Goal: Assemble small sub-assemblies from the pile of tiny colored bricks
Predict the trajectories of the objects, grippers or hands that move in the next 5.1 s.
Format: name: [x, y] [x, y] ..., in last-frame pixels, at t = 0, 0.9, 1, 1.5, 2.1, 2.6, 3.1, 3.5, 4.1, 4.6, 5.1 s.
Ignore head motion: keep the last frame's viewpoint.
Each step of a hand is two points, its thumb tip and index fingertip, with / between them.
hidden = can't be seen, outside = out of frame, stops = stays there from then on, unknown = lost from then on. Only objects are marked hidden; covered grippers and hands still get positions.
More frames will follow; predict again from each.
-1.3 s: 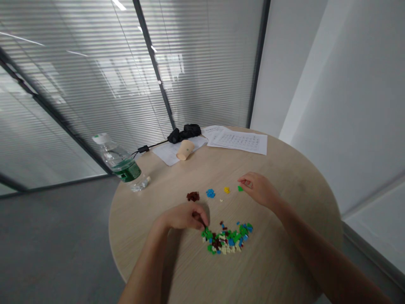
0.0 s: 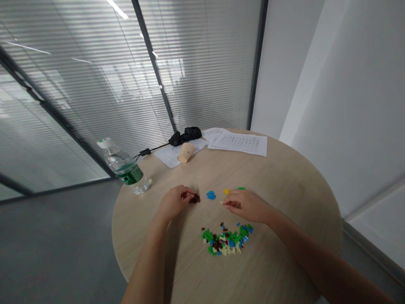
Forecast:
tiny brown brick: [222, 225] [222, 225] [220, 223] [221, 208] [222, 200] [197, 193] [192, 197] hidden hidden hidden hidden
tiny blue brick: [223, 228] [223, 228] [223, 228] [223, 228] [223, 228] [223, 228] [223, 228] [223, 228] [223, 228] [222, 223] [223, 200]
left hand: [191, 195]/[194, 197] [201, 198]/[202, 195] [202, 200]/[203, 197] [200, 200]/[201, 199] [223, 201]/[221, 201] [197, 191]/[197, 194] [191, 195]/[191, 197] [191, 194]/[191, 198] [190, 203]/[195, 191] [191, 207]/[198, 195] [221, 204]/[222, 202]
right hand: [227, 206]/[224, 208] [223, 222]/[216, 225] [224, 223]/[217, 226] [223, 209]/[219, 210] [222, 201]/[221, 201] [224, 199]/[219, 198] [226, 196]/[221, 196] [225, 197]/[221, 197] [226, 227]/[220, 232] [223, 222]/[221, 225] [223, 201]/[225, 198]

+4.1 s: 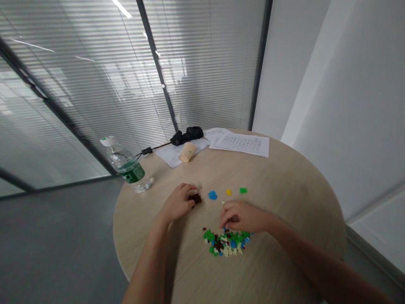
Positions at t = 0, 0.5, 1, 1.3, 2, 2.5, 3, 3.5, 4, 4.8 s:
tiny blue brick: [224, 228] [223, 223] [224, 200] [222, 200] [211, 195] hidden hidden hidden hidden hidden
tiny brown brick: [227, 230] [227, 230] [227, 230] [227, 230] [227, 230] [227, 230] [225, 229] [224, 222] [224, 204] [194, 197]
left hand: [191, 202]/[196, 191] [192, 207]/[199, 195] [222, 204]/[223, 203] [219, 201]/[220, 202] [209, 195]/[211, 194] [207, 196]/[211, 194] [207, 194]/[210, 193] [210, 192]/[213, 193] [224, 205]/[224, 206] [193, 196]/[195, 198]
right hand: [227, 227]/[220, 232] [224, 223]/[222, 226] [225, 202]/[226, 198] [224, 201]/[225, 199] [228, 196]/[226, 196] [227, 230]/[222, 234] [227, 230]/[222, 233] [224, 221]/[224, 223] [224, 205]/[226, 201] [226, 199]/[225, 198]

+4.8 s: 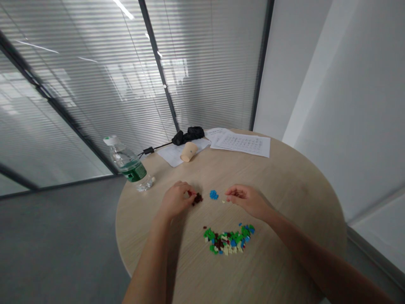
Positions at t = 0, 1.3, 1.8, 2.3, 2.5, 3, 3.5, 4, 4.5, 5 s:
tiny brown brick: hidden hidden hidden [228, 235] [228, 235] [223, 207] [197, 195] [198, 195] hidden hidden
left hand: [193, 195]/[195, 197] [207, 196]/[211, 197] [206, 196]/[210, 197] [205, 197]/[210, 197] [206, 196]/[210, 197] [225, 207]/[222, 214] [195, 194]/[195, 196] [194, 195]/[196, 196] [201, 194]/[203, 192] [202, 200]/[203, 203]
right hand: [227, 199]/[225, 198] [226, 239]/[224, 238] [228, 235]/[223, 238] [229, 239]/[227, 240] [230, 238]/[228, 238] [222, 208]/[225, 210] [227, 202]/[225, 204] [227, 202]/[225, 204] [227, 202]/[225, 205] [227, 209]/[223, 211]

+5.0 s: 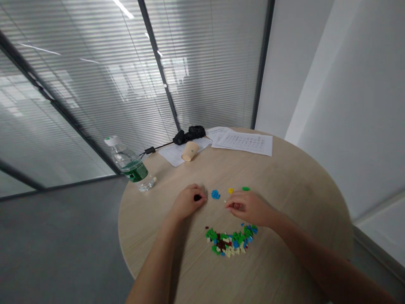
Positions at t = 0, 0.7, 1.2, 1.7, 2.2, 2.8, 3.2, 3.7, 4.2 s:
tiny green brick: hidden hidden hidden [214, 235] [214, 239] [224, 205] [244, 185] stops
left hand: [204, 199]/[205, 202] [204, 194]/[206, 196] [205, 194]/[207, 196] [205, 194]/[208, 196] [206, 194]/[208, 197] [222, 206]/[221, 207] [213, 197]/[215, 200] [212, 199]/[214, 194] [212, 198]/[215, 194]
right hand: [229, 209]/[225, 211] [221, 234]/[215, 237] [218, 239]/[215, 239] [215, 238]/[214, 238] [215, 241]/[215, 240] [225, 206]/[226, 207] [247, 187]/[244, 187] stops

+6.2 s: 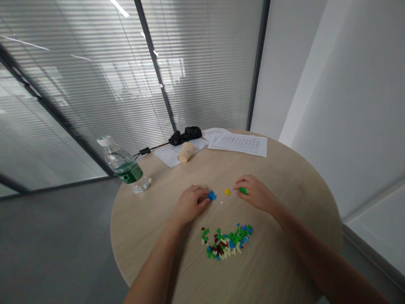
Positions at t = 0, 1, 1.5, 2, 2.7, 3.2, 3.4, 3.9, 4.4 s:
tiny blue brick: [239, 225] [239, 225] [239, 225] [239, 225] [239, 225] [233, 219] [224, 204] [217, 199] [211, 195]
left hand: [208, 200]/[212, 196] [206, 196]/[210, 195] [206, 197]/[210, 195] [206, 197]/[210, 195] [207, 197]/[210, 195] [207, 197]/[211, 197] [218, 203]/[218, 201] [214, 198]/[216, 200] [209, 194]/[209, 195]
right hand: [237, 192]/[234, 192] [243, 187]/[242, 187] [242, 188]/[239, 189] [239, 189]/[235, 187] [236, 219]/[233, 223] [236, 218]/[233, 221] [226, 206]/[225, 208] [223, 200]/[221, 203] [227, 198]/[223, 198]

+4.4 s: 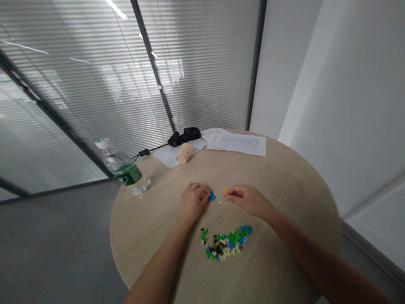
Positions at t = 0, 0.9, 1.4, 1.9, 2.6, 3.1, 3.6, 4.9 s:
tiny green brick: hidden [235, 231] [244, 184] [243, 187] [240, 188] hidden hidden hidden
left hand: [208, 194]/[209, 195] [202, 188]/[203, 190] [203, 191]/[205, 192] [205, 193]/[208, 195] stops
right hand: [226, 198]/[223, 199] [238, 229]/[235, 232] [244, 185]/[244, 187] [246, 189]/[244, 188] [242, 187]/[241, 189] [245, 215]/[243, 216] [251, 229]/[245, 229] [249, 227]/[247, 225]

